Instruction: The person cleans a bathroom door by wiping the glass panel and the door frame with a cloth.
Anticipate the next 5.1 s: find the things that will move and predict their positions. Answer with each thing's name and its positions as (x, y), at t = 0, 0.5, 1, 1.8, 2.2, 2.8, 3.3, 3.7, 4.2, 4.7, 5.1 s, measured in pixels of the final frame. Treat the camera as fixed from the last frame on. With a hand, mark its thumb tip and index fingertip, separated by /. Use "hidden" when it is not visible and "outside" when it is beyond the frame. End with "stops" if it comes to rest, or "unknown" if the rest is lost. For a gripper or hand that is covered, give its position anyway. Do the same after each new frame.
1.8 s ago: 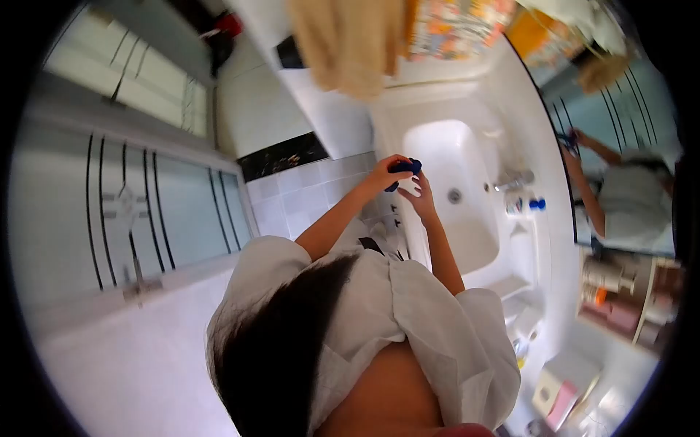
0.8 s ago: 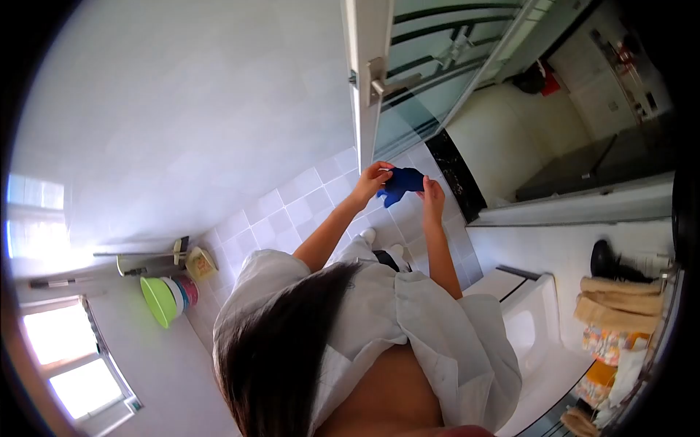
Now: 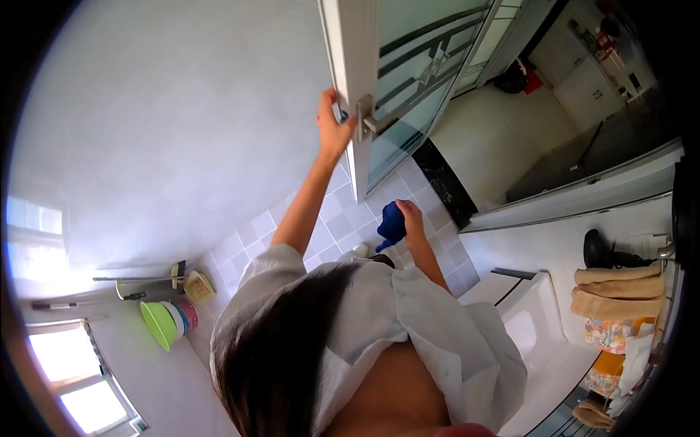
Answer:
dark blue cloth: (392, 224) (423, 225) (466, 235) (534, 205) (572, 176) (613, 170) (602, 169) (619, 151) (645, 118) (623, 107) (644, 106)
white-framed frosted glass door: (416, 76) (512, 107) (531, 119) (543, 95) (566, 79) stops
left hand: (352, 115)/(340, 93) (455, 178)/(470, 167) (548, 203)/(551, 195) (584, 177)/(584, 168) (572, 176)/(572, 176) (582, 162)/(592, 157) (580, 164)/(584, 164) (579, 161)/(583, 162) (577, 161)/(586, 158) (574, 162)/(583, 158) (572, 164)/(581, 160)
right hand: (396, 201)/(395, 203) (434, 210)/(438, 211) (479, 227)/(478, 226) (545, 204)/(543, 203) (577, 180)/(581, 178) (609, 169)/(615, 171) (600, 170)/(605, 171) (614, 150)/(622, 150) (641, 102)/(652, 101) (621, 106)/(633, 105) (634, 93)/(646, 96)

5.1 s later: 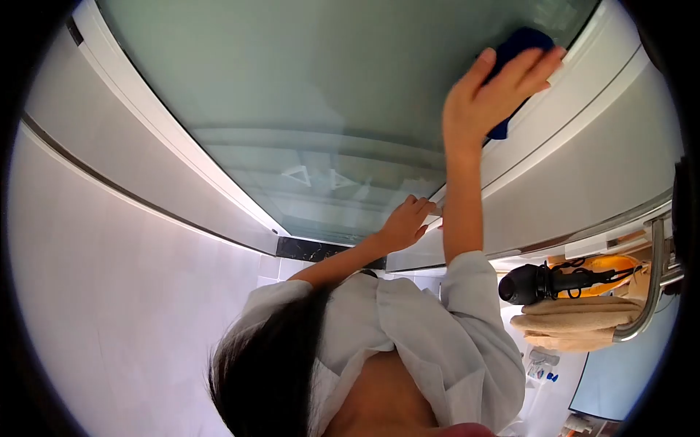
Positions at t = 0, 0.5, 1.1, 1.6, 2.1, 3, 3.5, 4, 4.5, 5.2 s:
dark blue cloth: (514, 68) (491, 82) (378, 88) (267, 125) (245, 134) (213, 135) (210, 148) (173, 92) (152, 121) (279, 210)
left hand: (425, 228)/(432, 210) (404, 228)/(411, 201) (300, 210)/(301, 201) (268, 219)/(268, 211) (267, 221)/(270, 219) (54, 281)/(52, 295) (65, 262)/(59, 258) (130, 161)/(110, 146) (155, 151)/(137, 130) (254, 210)/(253, 193)
right hand: (466, 51)/(507, 33) (456, 75)/(505, 61) (326, 89)/(355, 63) (258, 133)/(244, 109) (242, 143)/(227, 124) (203, 149)/(187, 135) (203, 160)/(184, 151) (158, 99)/(142, 77) (157, 141)/(141, 125) (268, 208)/(266, 190)

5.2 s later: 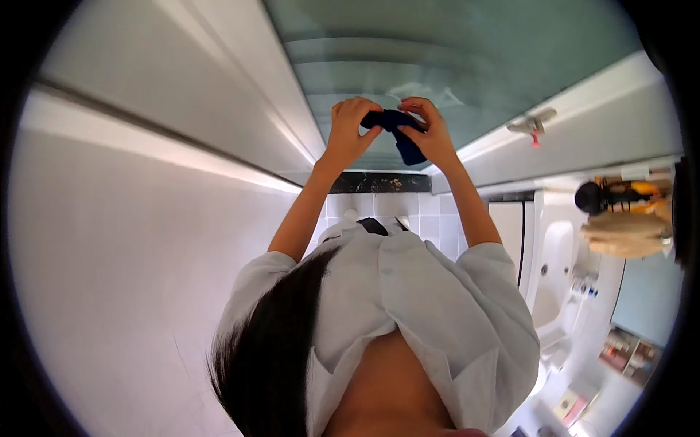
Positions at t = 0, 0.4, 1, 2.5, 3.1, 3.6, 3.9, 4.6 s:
dark blue cloth: (398, 129) (506, 159) (554, 140) (548, 140) stops
left hand: (377, 130)/(381, 111) (497, 152)/(489, 142) (531, 131)/(532, 122) (654, 320)/(662, 300) unknown
right hand: (404, 126)/(403, 105) (512, 151)/(512, 152) (552, 138)/(553, 132) (658, 313)/(661, 305) (645, 295)/(648, 282) (649, 291)/(652, 270) (650, 296)/(653, 271) unknown

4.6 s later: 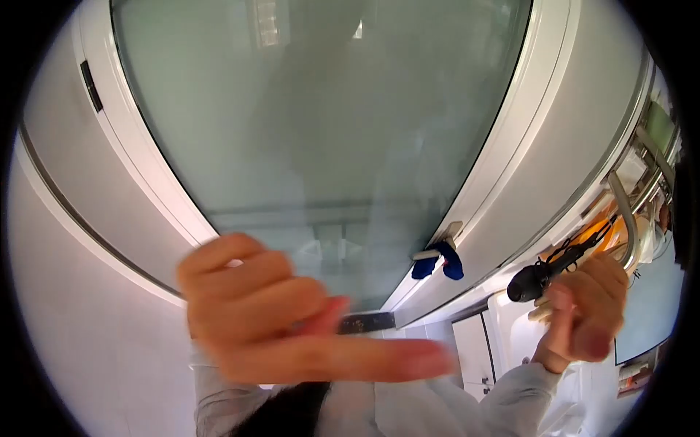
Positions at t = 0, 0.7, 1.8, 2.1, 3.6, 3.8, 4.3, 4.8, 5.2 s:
dark blue cloth: (440, 258) (440, 258) (437, 259) (435, 262) (349, 303) (353, 306) (395, 363) (415, 388) (425, 411)
left hand: (327, 335)/(301, 336) outside/(182, 428) (384, 293)/(398, 289) (408, 309)/(419, 299) (345, 304)/(340, 285) (346, 305)/(340, 287) (396, 379)/(399, 363) (420, 403)/(424, 388) (424, 429)/(433, 416)

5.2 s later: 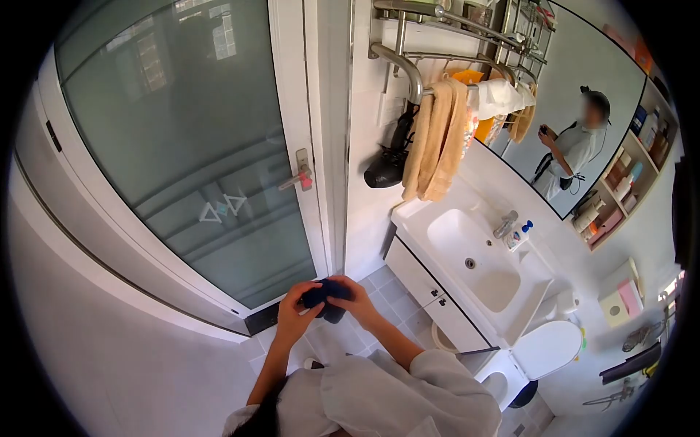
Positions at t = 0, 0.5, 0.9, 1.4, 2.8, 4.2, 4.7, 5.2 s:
dark blue cloth: (326, 296) (297, 286) (248, 240) (275, 284) (281, 272) (291, 309) (284, 310) (281, 311)
left hand: (322, 305)/(318, 286) (291, 286)/(288, 272) (243, 235)/(239, 223) (267, 285)/(261, 270) (266, 297)/(263, 290) (275, 307)/(265, 294) (277, 315)/(270, 302) (266, 310)/(262, 304)
right hand: (329, 300)/(327, 281) (297, 285)/(298, 268) (247, 236)/(250, 224) (275, 284)/(275, 266) (303, 248)/(303, 230) (291, 296)/(291, 289) (292, 300)/(294, 287) (294, 300)/(288, 290)

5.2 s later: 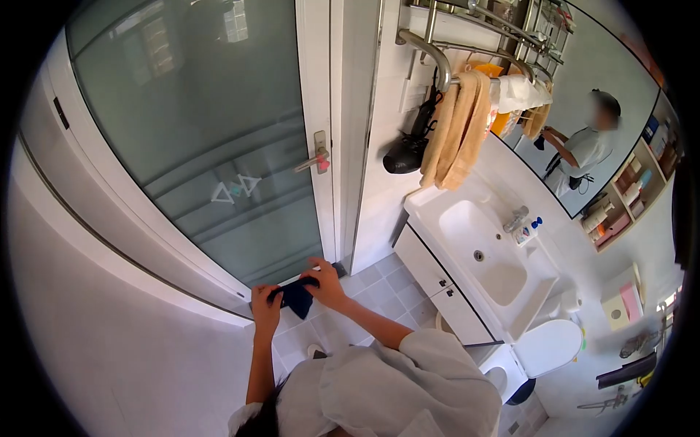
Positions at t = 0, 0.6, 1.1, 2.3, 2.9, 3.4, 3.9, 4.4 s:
dark blue cloth: (295, 295) (289, 297) (294, 288) (301, 293) (288, 288) (228, 233) (221, 214) (259, 245)
left hand: (279, 294)/(276, 287) (284, 299)/(271, 286) (278, 286)/(268, 274) (285, 288)/(278, 272) (268, 281)/(257, 274) (214, 229)/(208, 221) (204, 207)/(200, 201) (247, 242)/(238, 236)
right hand: (309, 284)/(303, 274) (297, 288)/(295, 277) (304, 279)/(306, 269) (312, 281)/(304, 271) (305, 274)/(296, 273) (231, 229)/(227, 226) (233, 204)/(230, 204) (267, 238)/(264, 233)

